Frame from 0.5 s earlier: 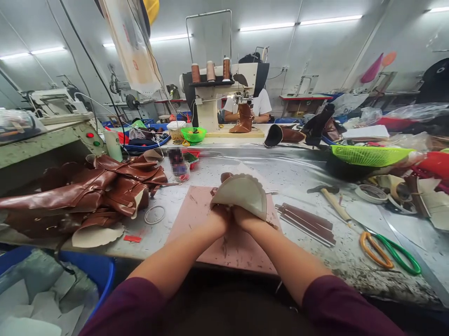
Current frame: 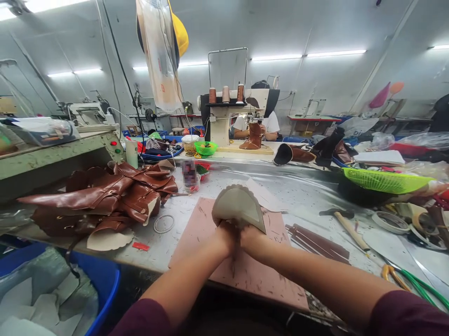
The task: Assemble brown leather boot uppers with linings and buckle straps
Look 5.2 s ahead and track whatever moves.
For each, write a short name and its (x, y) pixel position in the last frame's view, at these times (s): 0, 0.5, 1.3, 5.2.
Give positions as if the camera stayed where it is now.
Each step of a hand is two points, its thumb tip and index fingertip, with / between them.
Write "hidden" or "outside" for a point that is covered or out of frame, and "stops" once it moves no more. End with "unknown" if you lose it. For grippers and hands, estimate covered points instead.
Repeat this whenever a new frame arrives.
brown leather boot upper with buckle strap: (237, 213) (225, 214) (226, 206) (236, 243)
right hand: (235, 243)/(236, 244) (243, 237)/(242, 213) (238, 221)/(241, 199) (301, 197)/(290, 202)

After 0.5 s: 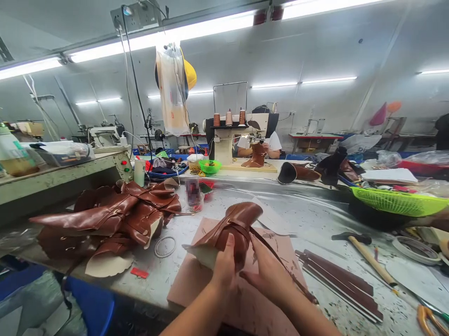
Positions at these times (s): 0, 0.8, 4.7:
brown leather boot upper with buckle strap: (230, 235) (231, 227) (242, 270)
right hand: (250, 263)/(248, 235) (244, 245)/(246, 220) (310, 220)/(298, 225)

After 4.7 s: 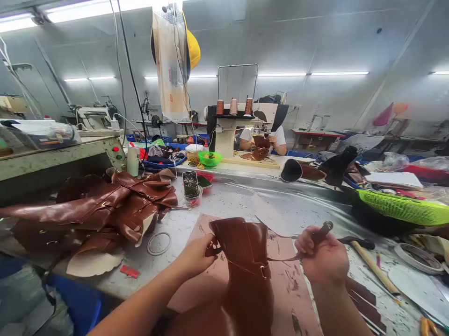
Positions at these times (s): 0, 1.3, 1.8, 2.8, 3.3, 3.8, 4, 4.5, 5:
brown leather boot upper with buckle strap: (244, 278) (267, 292) (223, 255) (267, 287) (273, 291) (260, 291) (258, 297) (257, 301) (244, 292)
left hand: (214, 258)/(220, 247) (204, 272)/(208, 264) (218, 254)/(222, 262) (199, 257)/(200, 258) (224, 286)/(225, 290) (247, 271)/(231, 272) (249, 282)/(241, 278) (255, 283)/(250, 277) (251, 278)/(251, 278)
right hand: (325, 228)/(310, 233) (320, 249)/(309, 247) unknown

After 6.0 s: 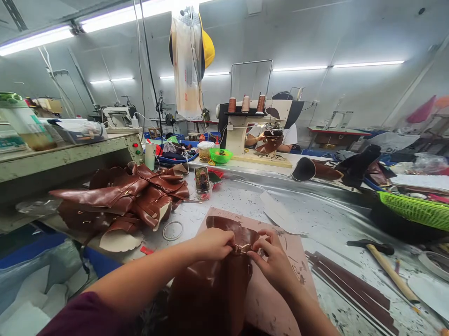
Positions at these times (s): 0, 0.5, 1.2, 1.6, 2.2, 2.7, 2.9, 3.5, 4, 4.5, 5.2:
brown leather boot upper with buckle strap: (224, 274) (228, 270) (227, 272) (232, 266) (229, 268) (229, 271) (230, 275) (233, 282) (237, 276) stops
left hand: (231, 250)/(233, 247) (244, 252)/(240, 255) (244, 257)/(249, 256) (241, 245)/(243, 243) (244, 241)/(241, 238) (241, 247)/(240, 243) (238, 250)/(239, 247) (242, 266)/(245, 264) (260, 267)/(260, 259) (255, 275)/(261, 270) (254, 276)/(256, 271)
right hand: (249, 249)/(253, 254) (257, 248)/(255, 252) (261, 252)/(257, 243) (257, 259)/(254, 260) (249, 252)/(249, 259) (244, 250)/(247, 258) (243, 250)/(244, 251) (260, 261)/(254, 261) (266, 269)/(265, 268) (264, 257)/(264, 259) (266, 267)/(262, 257)

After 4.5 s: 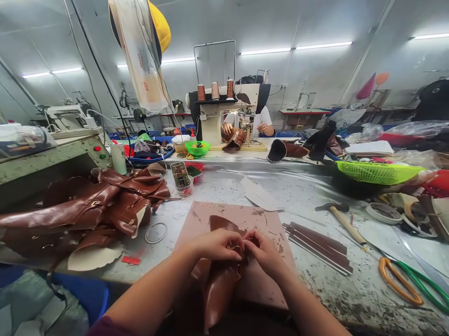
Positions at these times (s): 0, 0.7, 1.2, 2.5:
left hand: (237, 261)/(243, 254) (237, 261)/(238, 256) (229, 258)/(231, 253) (226, 255)/(230, 261)
right hand: (245, 242)/(245, 243) (247, 251)/(242, 242) (236, 246)/(234, 244) (237, 257)/(235, 251)

